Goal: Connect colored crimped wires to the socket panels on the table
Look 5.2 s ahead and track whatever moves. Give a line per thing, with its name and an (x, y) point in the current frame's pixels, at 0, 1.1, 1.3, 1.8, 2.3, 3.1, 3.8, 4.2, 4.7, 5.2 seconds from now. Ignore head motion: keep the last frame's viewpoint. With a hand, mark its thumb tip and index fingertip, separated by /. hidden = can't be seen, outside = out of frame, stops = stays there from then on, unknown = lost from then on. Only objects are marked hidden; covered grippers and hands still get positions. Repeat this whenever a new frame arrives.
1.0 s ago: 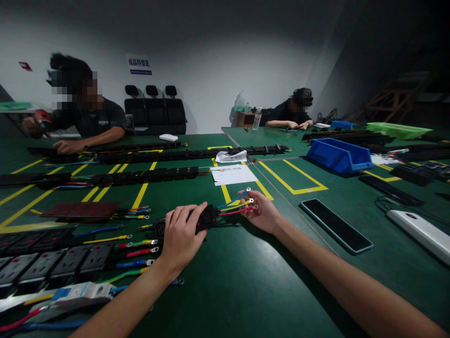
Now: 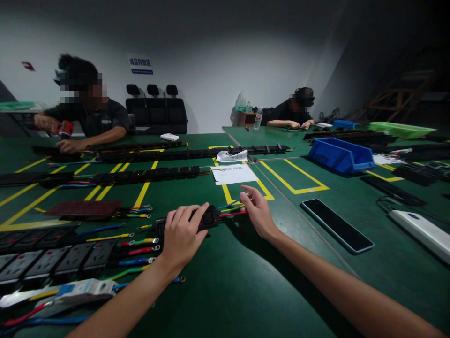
right hand: (240, 195)/(240, 188) (235, 202)/(246, 208) (235, 202)/(246, 208) (236, 201)/(245, 206) (235, 207)/(238, 205) (237, 211)/(236, 214) (233, 217)/(230, 217) (250, 197)/(252, 209) (232, 217)/(238, 228) (238, 202)/(242, 213)

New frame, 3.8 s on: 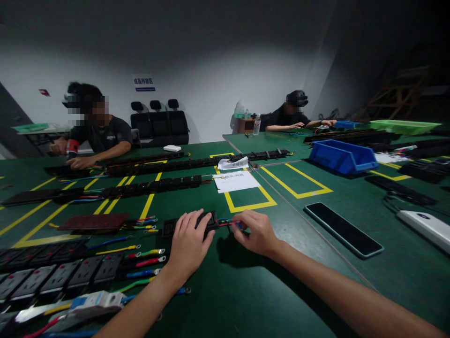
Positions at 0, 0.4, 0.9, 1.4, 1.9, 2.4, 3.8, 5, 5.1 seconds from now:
left hand: (210, 230)/(211, 215) (209, 230)/(211, 214) (208, 231)/(211, 215) (208, 232)/(211, 215) (210, 230)/(211, 215) (213, 230)/(210, 212) (207, 226)/(205, 209) (205, 222)/(200, 207) (205, 223)/(200, 206)
right hand: (236, 225)/(233, 225) (251, 204)/(254, 216) (235, 225)/(242, 235) (240, 210)/(246, 220) (244, 214)/(241, 215) (249, 214)/(245, 218) (251, 199)/(248, 208) (240, 220)/(251, 231) (243, 213)/(253, 224)

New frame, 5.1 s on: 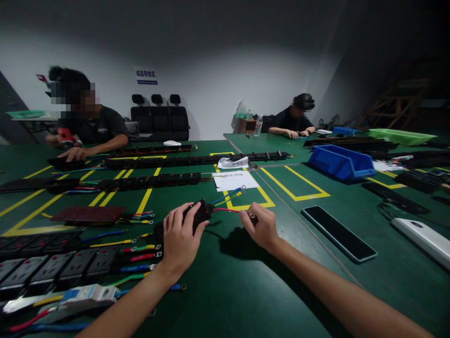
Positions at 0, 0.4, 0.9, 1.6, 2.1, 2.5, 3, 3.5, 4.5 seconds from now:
right hand: (242, 212)/(252, 224) (240, 205)/(247, 215) (239, 217)/(244, 224) (230, 233)/(236, 236) (243, 207)/(242, 211) (243, 202)/(242, 210) (241, 204)/(241, 212) (243, 207)/(242, 213) (243, 207)/(243, 214)

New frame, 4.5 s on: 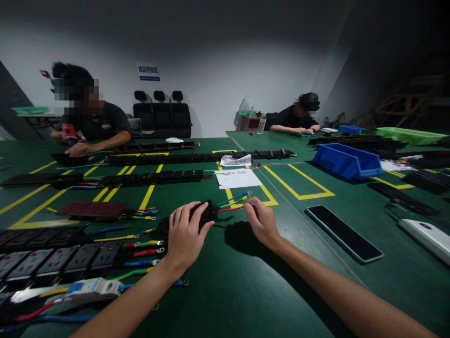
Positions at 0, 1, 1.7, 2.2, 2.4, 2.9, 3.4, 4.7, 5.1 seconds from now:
right hand: (246, 204)/(246, 212) (243, 209)/(243, 212) (240, 208)/(243, 212) (238, 209)/(243, 213) (240, 207)/(243, 211) (243, 205)/(243, 211) (243, 204)/(244, 211) (246, 196)/(241, 205) (244, 197)/(242, 207)

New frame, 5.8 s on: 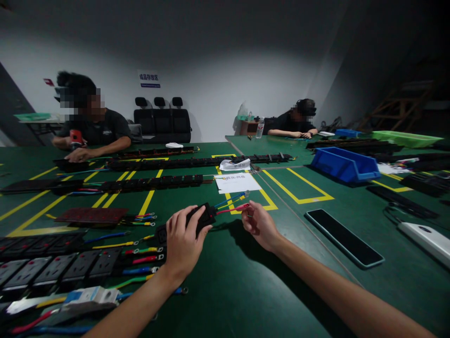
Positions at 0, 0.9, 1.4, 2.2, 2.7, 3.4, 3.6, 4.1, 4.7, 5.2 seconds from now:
right hand: (247, 201)/(244, 212) (250, 201)/(249, 209) (248, 202)/(252, 211) (248, 203)/(252, 212) (246, 204)/(254, 213) (249, 203)/(254, 212) (247, 203)/(254, 211) (248, 201)/(254, 211) (250, 199)/(250, 207) (249, 199)/(250, 205)

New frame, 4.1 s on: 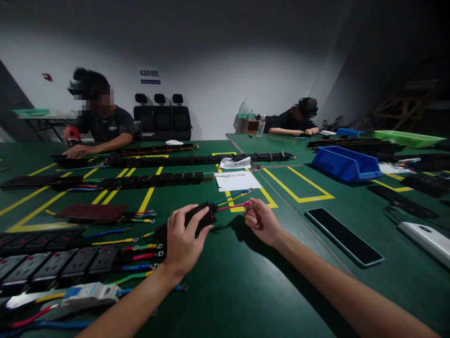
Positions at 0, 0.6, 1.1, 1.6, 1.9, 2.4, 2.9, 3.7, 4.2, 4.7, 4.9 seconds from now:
right hand: (249, 199)/(254, 209) (250, 197)/(250, 205) (249, 197)/(250, 203) (249, 198)/(251, 204) (253, 194)/(246, 199) (251, 195)/(246, 200) stops

